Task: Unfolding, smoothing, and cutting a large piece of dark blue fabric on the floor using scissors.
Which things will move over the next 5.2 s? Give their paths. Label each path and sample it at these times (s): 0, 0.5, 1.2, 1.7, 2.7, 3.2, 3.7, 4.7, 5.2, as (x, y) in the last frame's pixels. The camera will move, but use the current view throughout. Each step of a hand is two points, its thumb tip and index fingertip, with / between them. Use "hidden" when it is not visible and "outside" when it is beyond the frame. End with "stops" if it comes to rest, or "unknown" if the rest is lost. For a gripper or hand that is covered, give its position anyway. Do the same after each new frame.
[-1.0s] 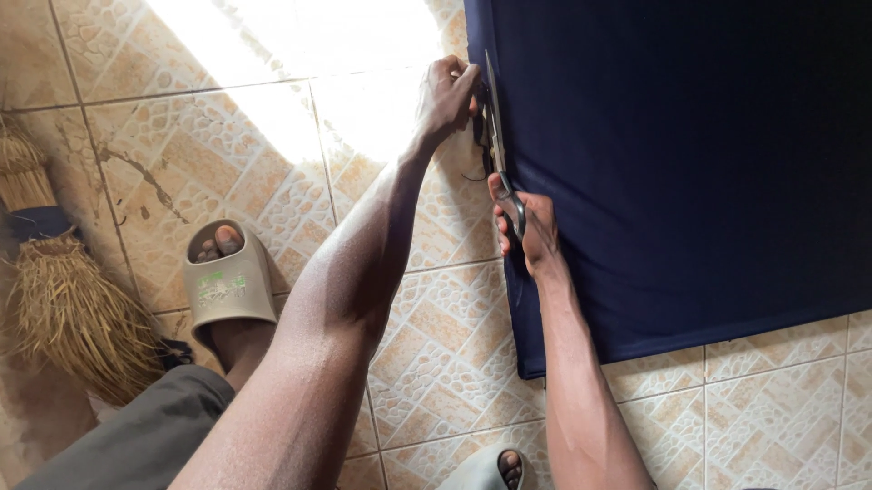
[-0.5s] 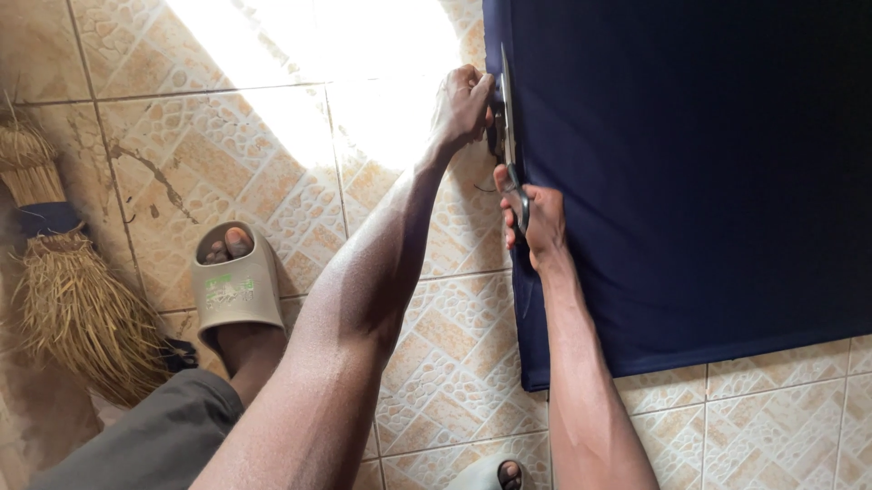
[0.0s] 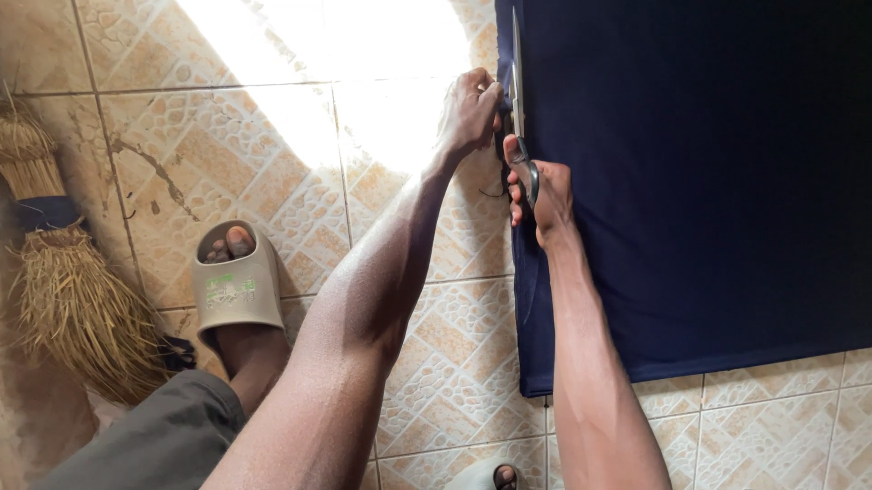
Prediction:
metal scissors: (520, 116) (514, 91) (513, 72) (511, 55) (505, 11) (503, 2) outside outside (532, 9)
thin dark blue fabric strip: (500, 129) (500, 126) (500, 122) (499, 118) (495, 95) (496, 86) (497, 83) (501, 77) (501, 61)
right hand: (507, 141)/(512, 185) (502, 114)/(511, 160) (502, 78)/(509, 133) (498, 61)/(509, 116) (488, 16)/(500, 80) (482, 6)/(501, 69) outside/(499, 56) outside/(496, 25) (504, 13)/(534, 57)

